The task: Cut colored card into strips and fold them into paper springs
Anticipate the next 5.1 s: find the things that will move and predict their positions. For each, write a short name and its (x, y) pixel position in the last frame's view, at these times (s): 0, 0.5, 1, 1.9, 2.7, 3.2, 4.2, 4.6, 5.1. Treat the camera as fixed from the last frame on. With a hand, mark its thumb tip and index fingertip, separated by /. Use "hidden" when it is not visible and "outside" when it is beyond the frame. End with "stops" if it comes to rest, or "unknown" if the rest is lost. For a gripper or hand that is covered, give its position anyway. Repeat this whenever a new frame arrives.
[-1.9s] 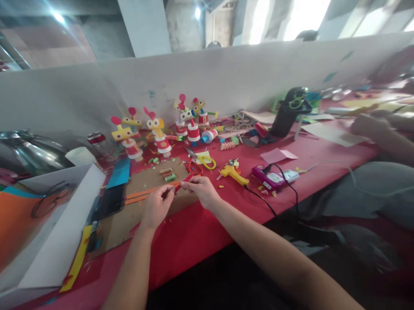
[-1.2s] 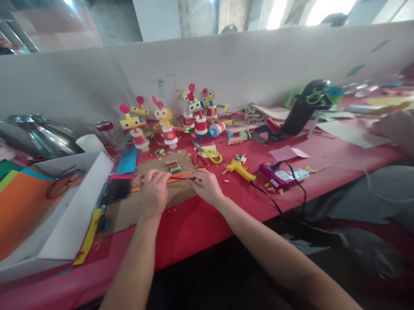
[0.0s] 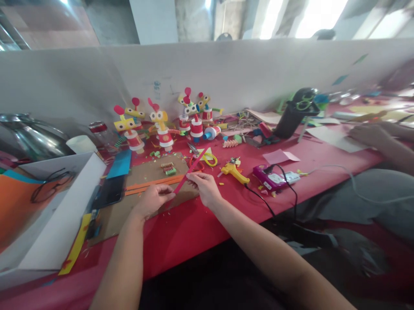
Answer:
red paper strip: (191, 170) (182, 178) (185, 180) (183, 181) (183, 183) (182, 185) stops
left hand: (177, 194)/(175, 197) (183, 188)/(180, 191) (181, 192)/(177, 193) (184, 185)/(180, 192) (182, 188)/(181, 190) (181, 187)/(178, 194) (181, 187)/(178, 194) (180, 190)/(178, 194) (161, 199)/(160, 198)
right hand: (187, 175)/(187, 178) (180, 180)/(180, 185) (190, 172)/(191, 175) (183, 177)/(185, 182) (183, 178)/(187, 183) (184, 177)/(189, 183) (187, 175)/(187, 180) (199, 167)/(199, 169) (207, 165)/(207, 166)

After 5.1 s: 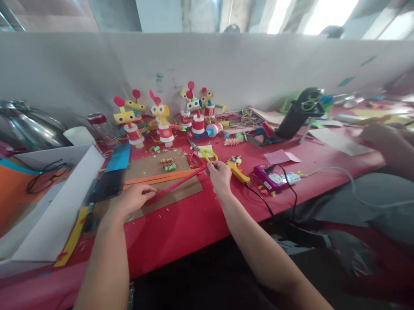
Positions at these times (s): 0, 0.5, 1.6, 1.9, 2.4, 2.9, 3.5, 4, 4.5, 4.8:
red paper strip: (180, 182) (177, 183) (178, 191) (177, 194) (179, 194) (179, 194) (180, 194) (185, 192) (184, 193) (179, 196)
yellow hot glue gun: (235, 170) (230, 167) (199, 191) (197, 193) (198, 193) (202, 194) (207, 191) (230, 184) (230, 187) (193, 198)
left hand: (160, 194)/(159, 193) (161, 193)/(165, 191) (163, 197)/(166, 196) (163, 199)/(166, 198) (165, 200)/(166, 198) (166, 201)/(166, 199) (167, 201)/(166, 198) (168, 201)/(166, 199) (167, 201)/(166, 198) (166, 204)/(166, 199)
right hand: (208, 161)/(208, 163) (227, 170)/(227, 163) (196, 199)/(201, 205) (194, 200)/(200, 210) (195, 200)/(203, 211) (199, 200)/(208, 215) (203, 199)/(214, 212) (225, 190)/(233, 203) (224, 194)/(233, 206) (190, 206)/(200, 217)

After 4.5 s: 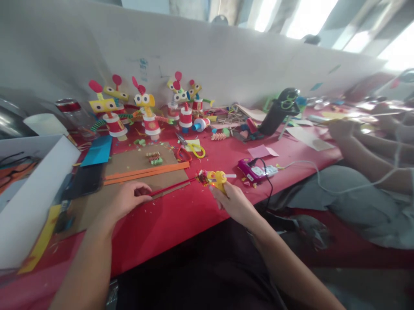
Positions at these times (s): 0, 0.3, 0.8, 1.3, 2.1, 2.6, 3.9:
red paper strip: (171, 188) (165, 191) (165, 190) (169, 188) (172, 186) (171, 188) (165, 162)
yellow hot glue gun: (216, 179) (181, 191) (179, 190) (202, 182) (219, 175) (214, 177) (221, 158)
left hand: (153, 197)/(151, 194) (151, 199)/(152, 194) (151, 198)/(152, 195) (152, 198)/(151, 195) (151, 198)/(150, 194) (151, 198)/(150, 194) (142, 179)/(143, 182)
right hand: (210, 187)/(218, 198) (177, 200)/(187, 210) (176, 198)/(186, 207) (198, 189)/(206, 200) (214, 181)/(221, 192) (210, 183)/(217, 192) (217, 161)/(220, 153)

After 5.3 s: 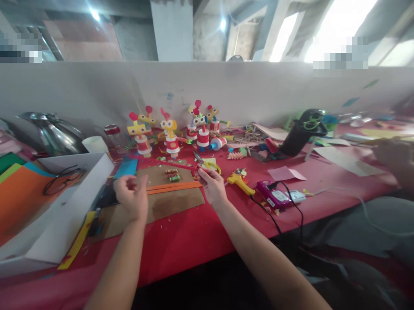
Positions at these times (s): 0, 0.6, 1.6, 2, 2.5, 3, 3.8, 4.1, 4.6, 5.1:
red paper strip: (181, 165) (152, 181) (142, 184) (147, 186) (151, 186) (161, 184) (167, 187) (163, 183) (165, 187) (184, 168)
left hand: (146, 175)/(136, 174) (166, 180)/(161, 181) (152, 176)/(152, 175) (164, 180)/(159, 179) (165, 180)/(164, 179) (171, 179)/(166, 183) (176, 182)/(173, 182) (163, 180)/(161, 181) (173, 183)/(171, 184) (141, 176)/(139, 179)
right hand: (199, 170)/(202, 169) (180, 187)/(183, 191) (195, 175)/(193, 177) (184, 182)/(187, 185) (184, 181)/(188, 196) (192, 176)/(193, 180) (181, 184)/(181, 186) (202, 170)/(203, 171) (184, 180)/(184, 185) (205, 169)/(208, 172)

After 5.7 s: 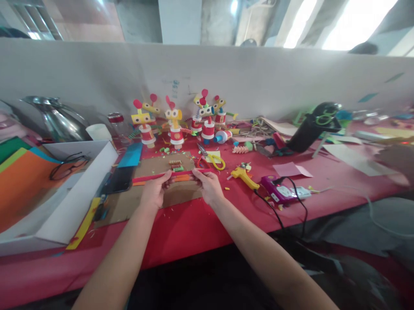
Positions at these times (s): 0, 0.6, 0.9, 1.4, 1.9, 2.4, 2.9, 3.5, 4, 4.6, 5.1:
red paper strip: (171, 175) (170, 169) (173, 167) (172, 184) (175, 196) (176, 195) (172, 199) (171, 198) (171, 180) (179, 197) (171, 191)
left hand: (173, 171)/(171, 172) (156, 165)/(152, 171) (146, 164)/(141, 169) (168, 172)/(166, 171) (179, 182)/(176, 183) (180, 182)/(177, 182) (166, 173)/(161, 174) (170, 174)/(168, 173) (169, 173)/(169, 169) (169, 172)/(164, 171) (139, 175)/(132, 162)
right hand: (193, 170)/(193, 171) (207, 163)/(208, 166) (210, 163)/(211, 166) (186, 178)/(186, 170) (180, 192)/(172, 191) (181, 191)/(172, 191) (177, 198)/(170, 199) (175, 200)/(169, 198) (174, 193)/(175, 193) (173, 192)/(175, 192) (194, 187)/(194, 191)

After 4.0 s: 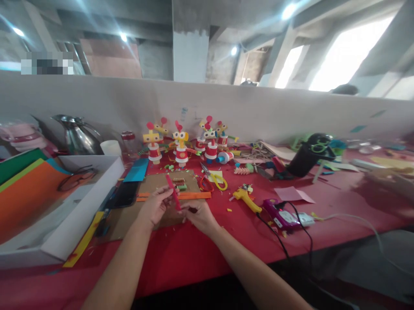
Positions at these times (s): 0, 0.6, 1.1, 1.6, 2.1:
red paper strip: (176, 199) (183, 217) (174, 210) (171, 206) (171, 206)
left hand: (175, 191)/(174, 187) (174, 190)/(169, 189) (145, 191)/(141, 178) (193, 212)/(192, 199) (192, 210)/(184, 196)
right hand: (178, 212)/(178, 212) (177, 212)/(178, 211) (197, 207)/(196, 211) (196, 205)/(193, 200) (194, 213)/(188, 199)

